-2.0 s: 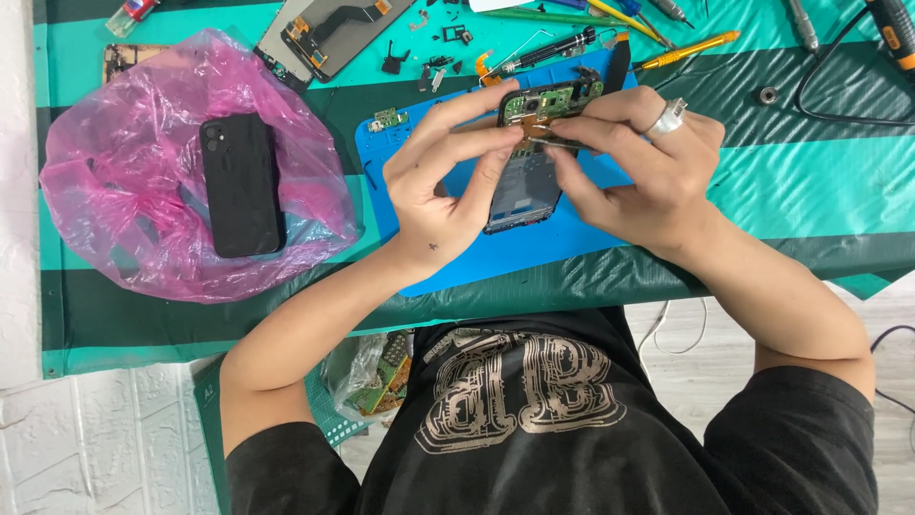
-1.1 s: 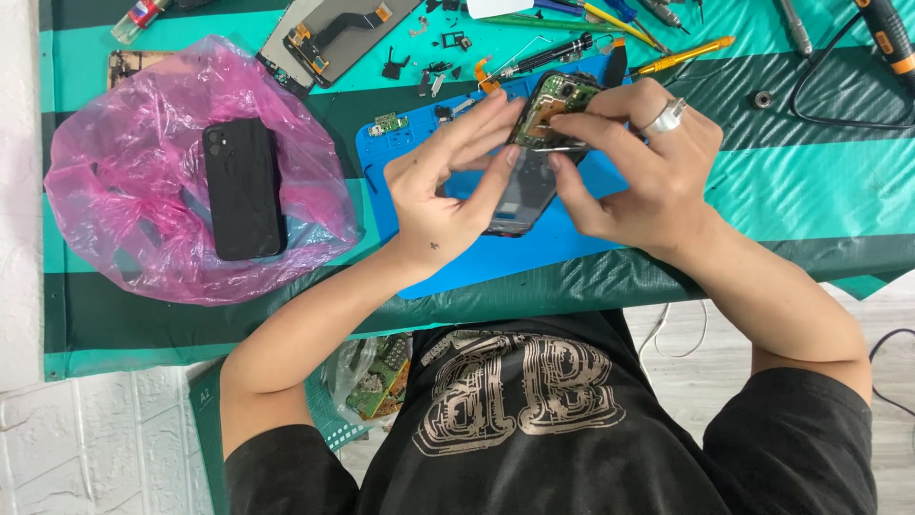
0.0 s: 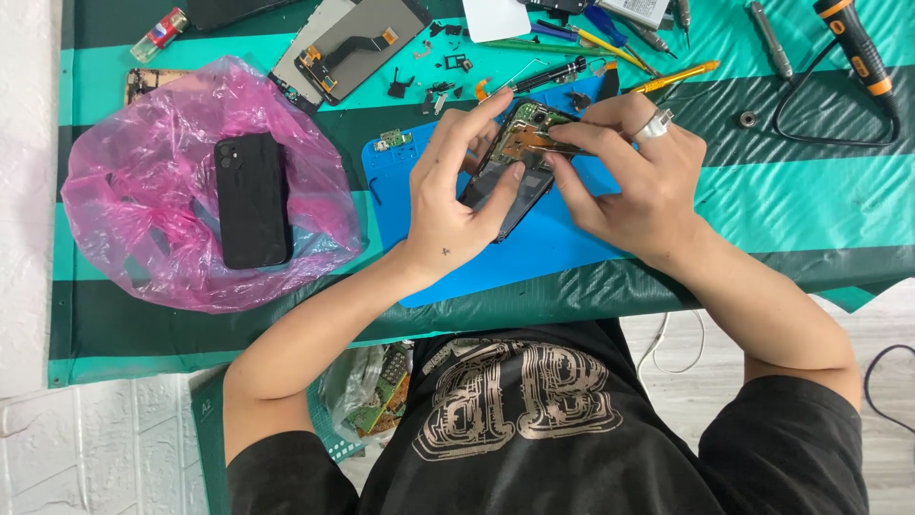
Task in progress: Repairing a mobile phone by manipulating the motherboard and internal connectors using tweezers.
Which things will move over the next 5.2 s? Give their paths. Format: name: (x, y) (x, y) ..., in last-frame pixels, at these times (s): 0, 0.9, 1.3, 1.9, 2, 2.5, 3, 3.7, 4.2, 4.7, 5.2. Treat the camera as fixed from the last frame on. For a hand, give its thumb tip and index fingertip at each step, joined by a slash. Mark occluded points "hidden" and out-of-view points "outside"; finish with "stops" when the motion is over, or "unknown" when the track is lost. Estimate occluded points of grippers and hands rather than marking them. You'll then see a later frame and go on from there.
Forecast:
opened phone with exposed motherboard: (519, 169) (518, 167) (517, 168) (522, 169) (524, 172) (528, 179) (535, 180) (541, 175) stops
curved metal tweezers: (572, 152) (578, 170) (570, 169) (573, 176) (576, 172) (571, 184) (570, 184) (576, 183) stops
left hand: (521, 160)/(505, 97) (527, 178)/(523, 107) (525, 183)/(516, 115) (523, 183)/(517, 118) (520, 184)/(513, 119) (522, 191)/(513, 128) (530, 195)/(513, 132) (538, 196)/(513, 133) stops
right hand: (550, 143)/(559, 130) (542, 152)/(558, 146) (543, 151)/(551, 149) (544, 150)/(554, 151) (550, 143)/(561, 145) (533, 170)/(550, 153) (536, 169)/(548, 157) (545, 160)/(552, 157) (548, 159)/(558, 153) (546, 161)/(556, 153) (543, 167)/(547, 154)

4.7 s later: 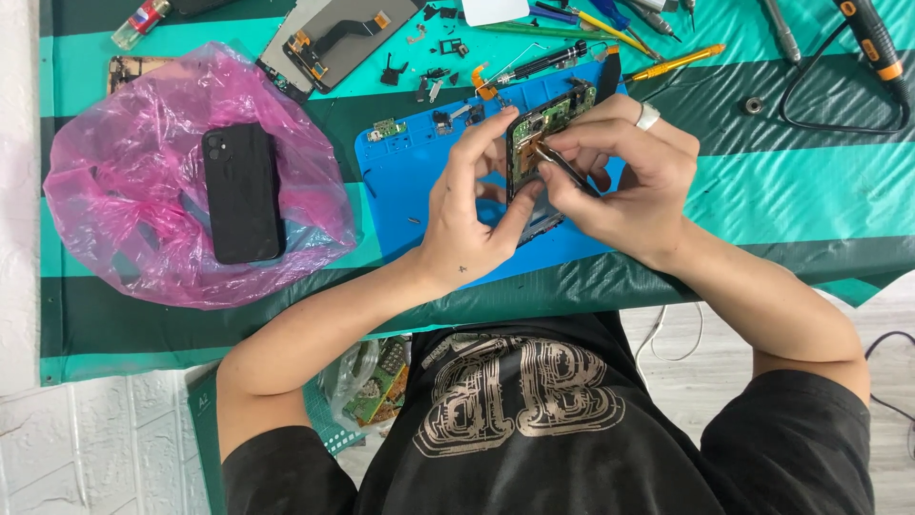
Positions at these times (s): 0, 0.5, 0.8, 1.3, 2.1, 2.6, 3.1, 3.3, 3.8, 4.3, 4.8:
opened phone with exposed motherboard: (538, 166) (539, 166) (537, 167) (535, 163) (540, 160) (540, 158) (542, 159) (543, 159) (544, 160) (539, 161) (518, 141)
curved metal tweezers: (575, 173) (577, 177) (573, 183) (569, 181) (573, 185) (569, 186) (573, 190) (575, 187) (576, 187) (577, 181) (618, 122)
left hand: (537, 188)/(507, 120) (537, 187)/(507, 119) (535, 184)/(502, 119) (537, 187)/(502, 127) (539, 186)/(507, 129) (538, 191)/(507, 138) (539, 191)/(509, 139) (539, 192)/(512, 139) (538, 193)/(511, 138) (533, 179)/(505, 120) (486, 135)/(472, 75)
right hand: (543, 153)/(554, 144) (540, 159)/(544, 146) (537, 165)/(539, 152) (537, 162)/(541, 151) (541, 162)/(546, 155) (537, 168)/(544, 157) (539, 170)/(545, 165) (540, 174)/(549, 169) (539, 169)/(543, 161) (540, 165)/(549, 147) (591, 97)/(591, 82)

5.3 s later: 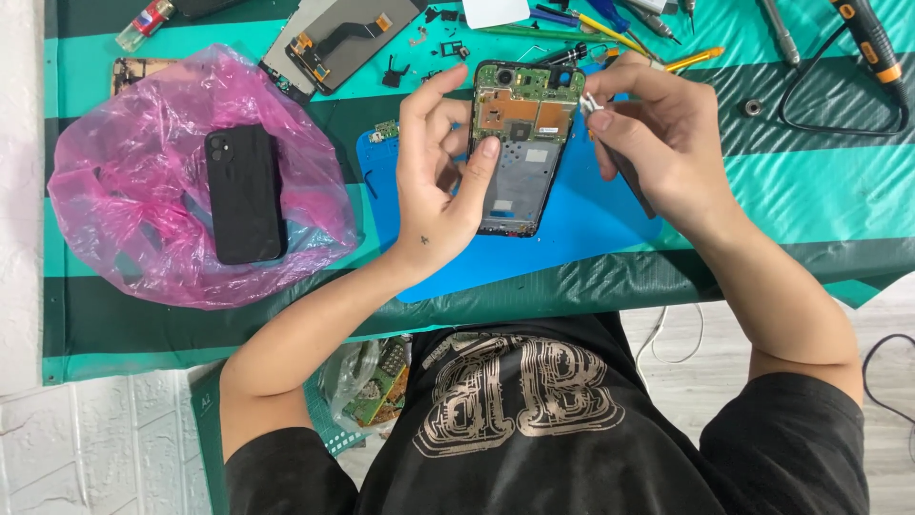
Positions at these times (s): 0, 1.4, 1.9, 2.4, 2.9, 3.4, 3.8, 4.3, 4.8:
opened phone with exposed motherboard: (519, 150) (503, 158) (515, 167) (524, 184) (519, 197) (517, 205) stops
curved metal tweezers: (622, 157) (612, 147) (618, 127) (598, 180) hidden hidden hidden hidden hidden
left hand: (487, 142)/(460, 80) (492, 145)/(432, 68) (511, 161)/(463, 132) (532, 178)/(515, 122) (530, 193)/(512, 150) (535, 206)/(511, 172) (534, 207)/(511, 172) (534, 212)/(511, 178) (535, 209)/(517, 179)
right hand: (591, 113)/(583, 100) (554, 144)/(558, 109) (555, 126)/(565, 103) (579, 116)/(580, 107) (533, 188)/(532, 174) (537, 202)/(530, 187) (537, 201)/(531, 188) (546, 205)/(528, 193) (547, 199)/(530, 192)

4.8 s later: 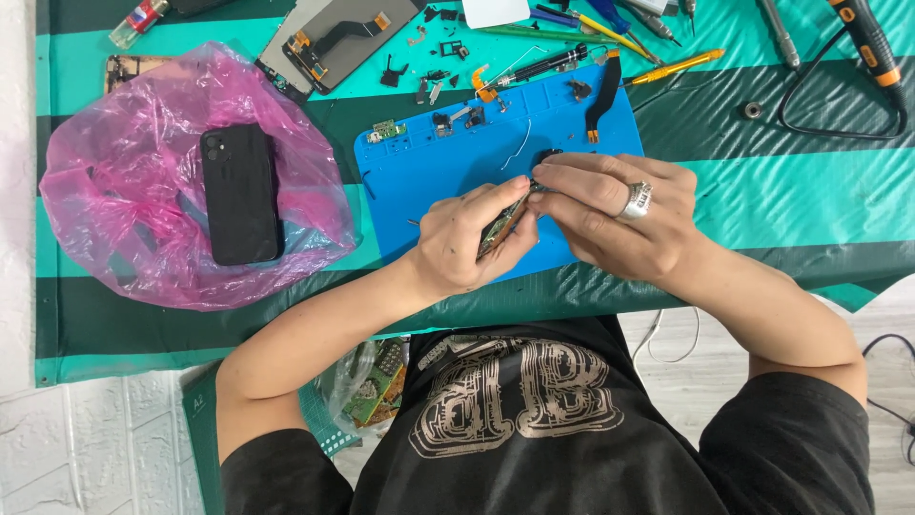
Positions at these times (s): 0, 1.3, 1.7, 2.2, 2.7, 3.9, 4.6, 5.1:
opened phone with exposed motherboard: (520, 215) (517, 210) (513, 208) (517, 207) (518, 210) (511, 174) (511, 163) (511, 159)
left hand: (537, 212)/(520, 182) (534, 202)/(526, 170) (530, 198)/(524, 165) (528, 199)/(522, 164) (529, 206)/(522, 171) (497, 153)/(496, 118) (499, 158)/(478, 140) (496, 153)/(476, 133)
right hand: (550, 203)/(533, 196) (549, 183)/(536, 196) (553, 185)/(529, 191) (557, 181)/(534, 191) (558, 183)/(534, 196) (527, 182)/(534, 168) (520, 179)/(527, 163) (520, 175)/(525, 159)

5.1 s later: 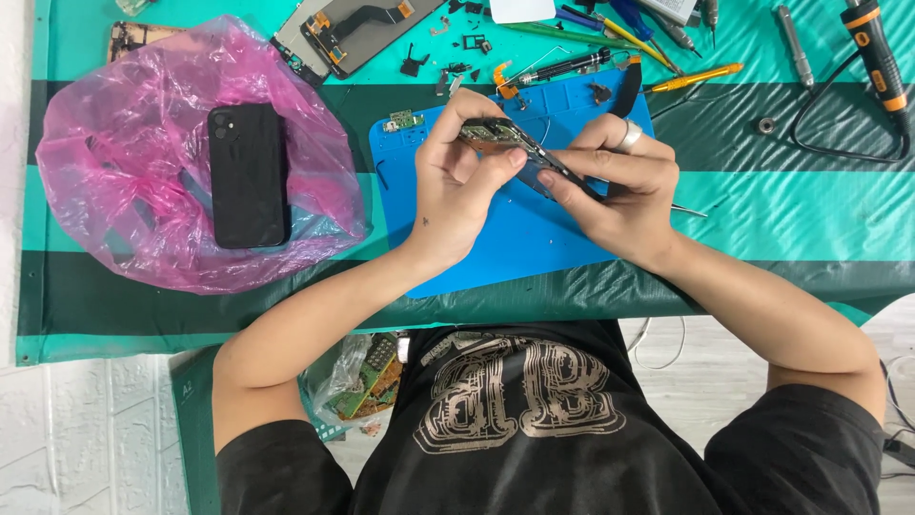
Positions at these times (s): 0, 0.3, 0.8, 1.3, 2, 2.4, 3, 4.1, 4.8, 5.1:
left hand: (522, 150)/(504, 129) (520, 150)/(503, 134) (524, 151)/(505, 132) (516, 157)/(503, 136) (524, 158)/(505, 134) (524, 155)/(504, 135) (524, 155)/(504, 139) (520, 153)/(501, 137) (523, 141)/(514, 81) (533, 161)/(512, 113)
right hand: (540, 174)/(548, 158) (540, 176)/(548, 158) (543, 175)/(552, 159) (539, 178)/(548, 161) (539, 178)/(547, 162) (540, 178)/(548, 160) (537, 180)/(545, 162) (537, 179)/(545, 161) (557, 158)/(577, 107) (573, 144)/(585, 137)

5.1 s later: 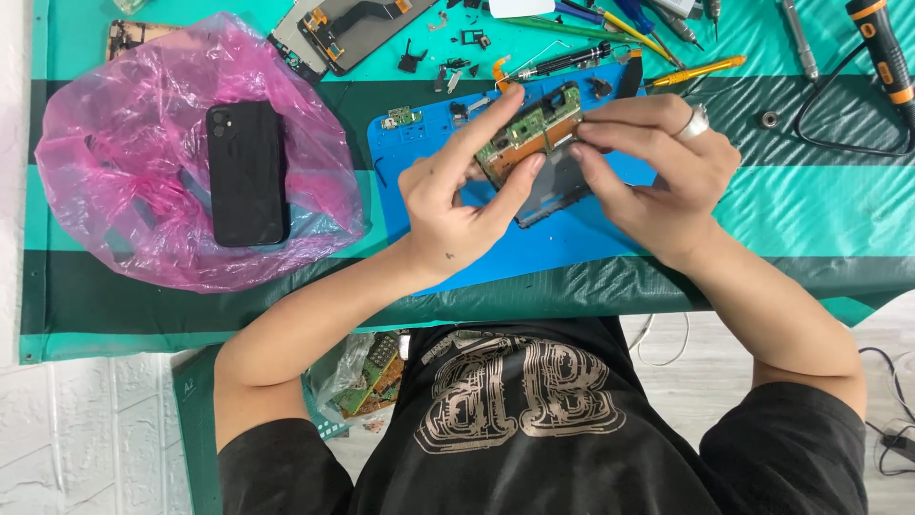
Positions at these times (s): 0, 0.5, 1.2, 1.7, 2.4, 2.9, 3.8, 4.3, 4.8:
opened phone with exposed motherboard: (539, 156) (548, 156) (550, 159) (551, 158) (548, 155) (532, 145) (528, 153) (526, 169) (525, 172)
curved metal tweezers: (638, 197) (638, 197) (638, 197) (638, 197) (638, 197) (638, 197) (650, 151) (593, 163) (590, 166)
left hand: (532, 156)/(510, 108) (540, 166)/(527, 134) (542, 175)/(533, 148) (545, 174)/(536, 147) (544, 171)/(536, 141) (524, 147)/(506, 101) (507, 134)/(508, 78) (540, 158)/(534, 119) (540, 161)/(532, 126)
right hand: (572, 138)/(584, 131) (571, 137)/(580, 139) (580, 146)/(579, 147) (591, 144)/(576, 144) (588, 135)/(576, 138) (575, 130)/(588, 135) (608, 166)/(614, 124) (572, 160)/(567, 139) (575, 162)/(569, 144)

